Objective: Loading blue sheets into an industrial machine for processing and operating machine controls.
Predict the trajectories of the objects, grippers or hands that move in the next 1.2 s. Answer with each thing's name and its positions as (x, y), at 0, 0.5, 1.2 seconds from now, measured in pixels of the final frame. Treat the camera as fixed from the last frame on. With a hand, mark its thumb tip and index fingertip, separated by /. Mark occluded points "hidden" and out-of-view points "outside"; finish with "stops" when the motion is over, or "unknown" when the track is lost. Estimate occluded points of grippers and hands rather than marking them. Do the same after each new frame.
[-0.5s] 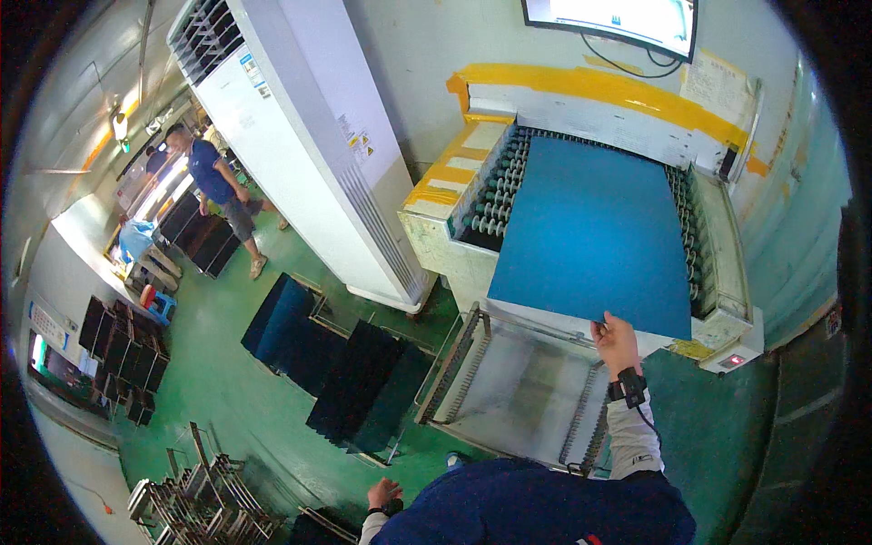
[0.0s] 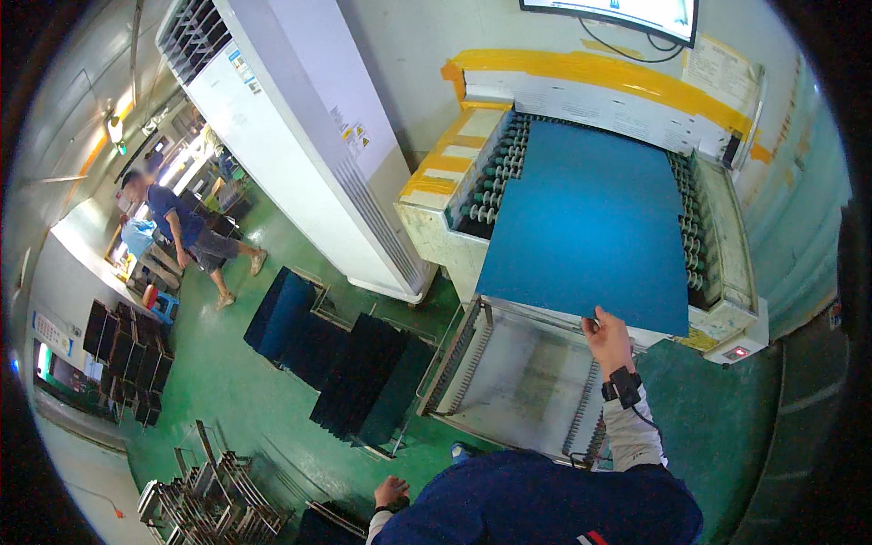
right hand: (601, 310)/(601, 310) (601, 313)/(602, 313) (603, 283)/(603, 282)

